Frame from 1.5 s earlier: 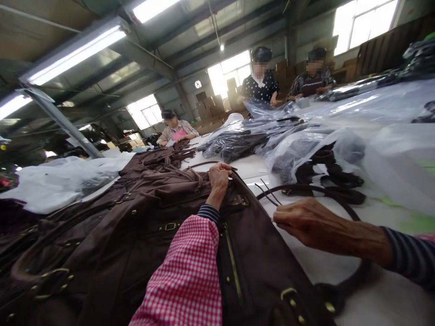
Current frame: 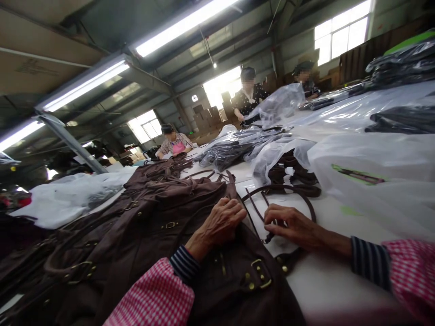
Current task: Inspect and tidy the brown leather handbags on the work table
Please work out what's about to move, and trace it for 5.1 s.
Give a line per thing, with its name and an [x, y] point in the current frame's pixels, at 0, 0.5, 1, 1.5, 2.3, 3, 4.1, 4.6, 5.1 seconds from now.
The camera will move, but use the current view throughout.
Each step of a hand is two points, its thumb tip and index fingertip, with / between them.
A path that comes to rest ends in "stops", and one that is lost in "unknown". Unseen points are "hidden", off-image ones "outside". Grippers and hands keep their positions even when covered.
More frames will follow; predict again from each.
brown leather handbag: [207, 258] [206, 255] [199, 264] [200, 269] [203, 267] [205, 269] [200, 249] [203, 250] [203, 273]
left hand: [236, 221]/[242, 221] [212, 219]/[212, 227] [201, 227]/[204, 234] [201, 229]/[205, 235] [210, 235]/[221, 228] [212, 236]/[226, 230] [207, 236]/[221, 230] [209, 237]/[223, 229] [209, 239]/[222, 233]
right hand: [265, 225]/[268, 229] [244, 231]/[251, 236] [232, 216]/[227, 213] [230, 217]/[227, 214] [229, 233]/[227, 233] [230, 234]/[230, 238] [275, 215]/[268, 212] [357, 204]/[354, 207] [318, 208]/[317, 209]

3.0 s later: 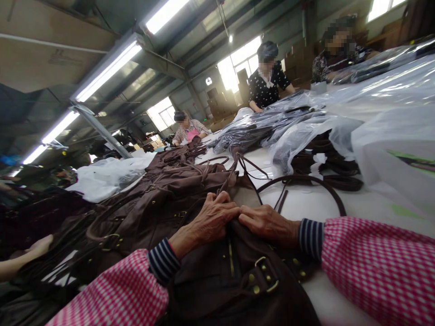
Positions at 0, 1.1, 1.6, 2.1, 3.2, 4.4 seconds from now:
brown leather handbag: [216, 254] [212, 234] [214, 235] [215, 257] [214, 252] [214, 232]
left hand: [224, 223]/[239, 218] [219, 222]/[234, 218] [221, 223]/[236, 217] [221, 225]/[234, 221] [222, 223]/[231, 221] [219, 222]/[229, 210]
right hand: [243, 223]/[243, 227] [296, 208]/[288, 204] [417, 204]/[410, 207] [355, 204]/[353, 206] [234, 215]/[239, 216] [235, 207]/[234, 201]

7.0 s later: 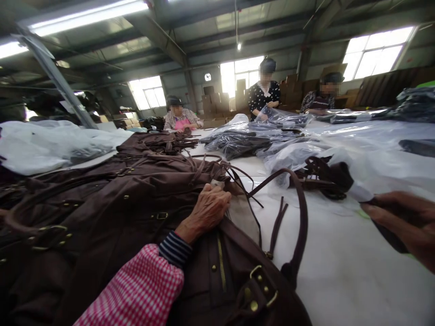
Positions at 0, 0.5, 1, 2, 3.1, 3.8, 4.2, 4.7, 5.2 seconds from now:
brown leather handbag: [200, 254] [202, 244] [208, 224] [206, 232] [202, 256] [204, 230] [205, 230] [206, 231] [208, 224]
bundled brown shoulder strap: hidden [300, 216] [298, 227] stops

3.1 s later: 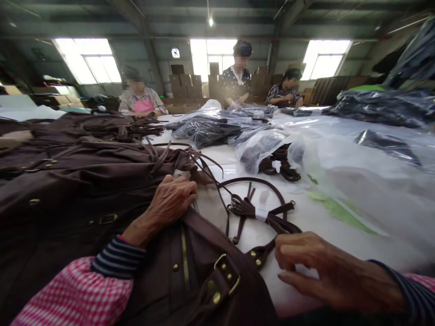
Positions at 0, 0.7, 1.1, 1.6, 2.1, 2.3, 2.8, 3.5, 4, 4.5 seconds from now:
brown leather handbag: [163, 258] [166, 229] [167, 229] [168, 230] [171, 221] [169, 224] [162, 252] [164, 269] [167, 269] [169, 271]
bundled brown shoulder strap: [262, 213] [262, 213] [262, 213] [262, 213] [262, 213] [262, 210] [265, 212] [245, 196] [239, 194] [238, 198]
right hand: [283, 276]/[300, 283] [334, 223]/[341, 230] [299, 194]/[301, 200] [304, 198]/[312, 205] [308, 210]/[320, 217] [302, 205]/[297, 204] [300, 201]/[299, 203] [212, 197]/[208, 201] [208, 194]/[206, 196] [204, 199]/[207, 196]

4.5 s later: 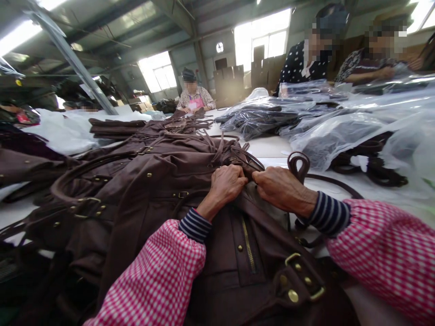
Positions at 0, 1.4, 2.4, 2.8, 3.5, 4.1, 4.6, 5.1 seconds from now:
bundled brown shoulder strap: [299, 192] [302, 220] [296, 222] [296, 223] [313, 216] [313, 218] [306, 228] [307, 228]
right hand: [259, 188]/[261, 185] [257, 190]/[251, 190] [252, 190]/[251, 191] [254, 188]/[252, 191] [258, 183]/[256, 183] [271, 192]/[268, 195] [265, 198]/[265, 201] [260, 203]/[263, 203]

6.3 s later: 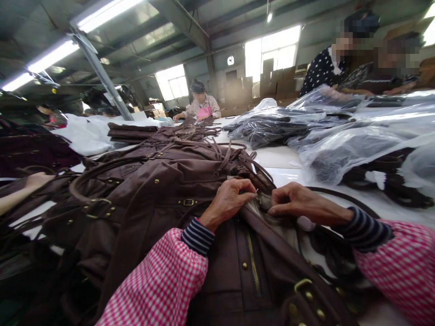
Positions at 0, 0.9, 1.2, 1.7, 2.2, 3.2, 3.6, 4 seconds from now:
bundled brown shoulder strap: [323, 237] [321, 252] [321, 253] [322, 249] [320, 242] stops
left hand: [256, 195]/[256, 198] [258, 203]/[258, 206] [258, 203]/[256, 207] [257, 203]/[257, 205] [258, 198]/[256, 201] [261, 197]/[260, 201] stops
right hand: [269, 212]/[281, 214] [275, 215]/[274, 216] [273, 213]/[273, 210] [277, 209]/[276, 212] [278, 183]/[283, 188] [260, 195]/[262, 197] [258, 197]/[260, 200] [259, 197]/[261, 202]

